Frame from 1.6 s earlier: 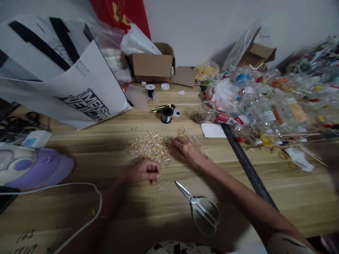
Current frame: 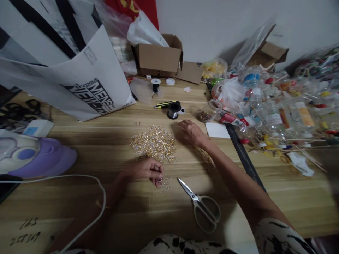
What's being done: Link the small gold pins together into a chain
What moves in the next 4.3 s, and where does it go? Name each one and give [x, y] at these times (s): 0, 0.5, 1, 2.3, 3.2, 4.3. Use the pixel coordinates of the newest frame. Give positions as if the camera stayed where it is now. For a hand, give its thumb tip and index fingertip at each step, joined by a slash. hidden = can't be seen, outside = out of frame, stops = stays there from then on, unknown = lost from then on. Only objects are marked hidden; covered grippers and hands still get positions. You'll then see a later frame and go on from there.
short gold pin chain: [161, 182] [161, 178] [157, 176] [160, 175] [163, 174] [165, 174]
left hand: [166, 178]/[161, 181] [166, 173]/[162, 176] [169, 169]/[164, 171] [170, 169]/[165, 170] stops
right hand: [185, 131]/[178, 126] [171, 166]/[164, 157] [172, 171]/[170, 171] [173, 169]/[169, 162] [171, 168]/[167, 166] [172, 166]/[170, 170]

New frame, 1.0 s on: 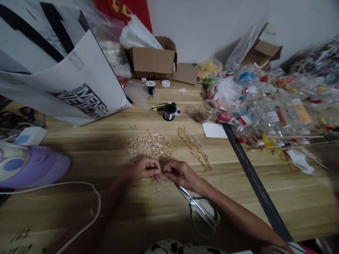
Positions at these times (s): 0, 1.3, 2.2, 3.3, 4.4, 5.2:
short gold pin chain: [152, 181] [154, 180] [158, 178] [160, 179] stops
right hand: [167, 175]/[165, 175] [168, 173]/[164, 166] [166, 172]/[163, 170] [167, 170]/[166, 174] [167, 171]/[165, 174] [167, 171]/[165, 171]

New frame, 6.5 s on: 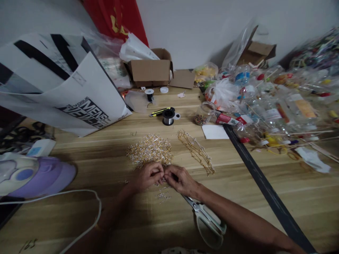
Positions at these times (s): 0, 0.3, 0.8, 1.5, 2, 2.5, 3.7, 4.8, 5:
short gold pin chain: [161, 183] [161, 183] [160, 183] [149, 185] [149, 185] hidden [151, 185] stops
left hand: [167, 175]/[162, 176] [167, 177]/[163, 176] [163, 179]/[161, 178] [148, 159]/[149, 160] [151, 158]/[154, 159] [168, 190]/[166, 192] [162, 173]/[158, 173] stops

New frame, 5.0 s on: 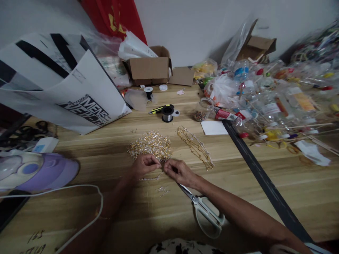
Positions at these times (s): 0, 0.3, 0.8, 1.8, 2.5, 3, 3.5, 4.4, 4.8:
short gold pin chain: [151, 179] [152, 179] [153, 178] [158, 176] [159, 175] stops

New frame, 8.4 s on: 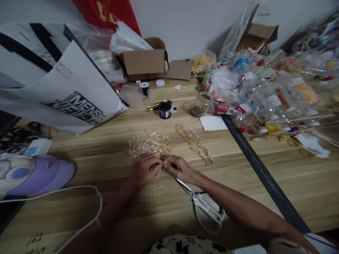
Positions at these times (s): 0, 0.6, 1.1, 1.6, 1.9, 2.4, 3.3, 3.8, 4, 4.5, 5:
short gold pin chain: [158, 174] [160, 173] [162, 171] [162, 171] [161, 172] [159, 173] [161, 171] [162, 171] [162, 171] [163, 170] [164, 168]

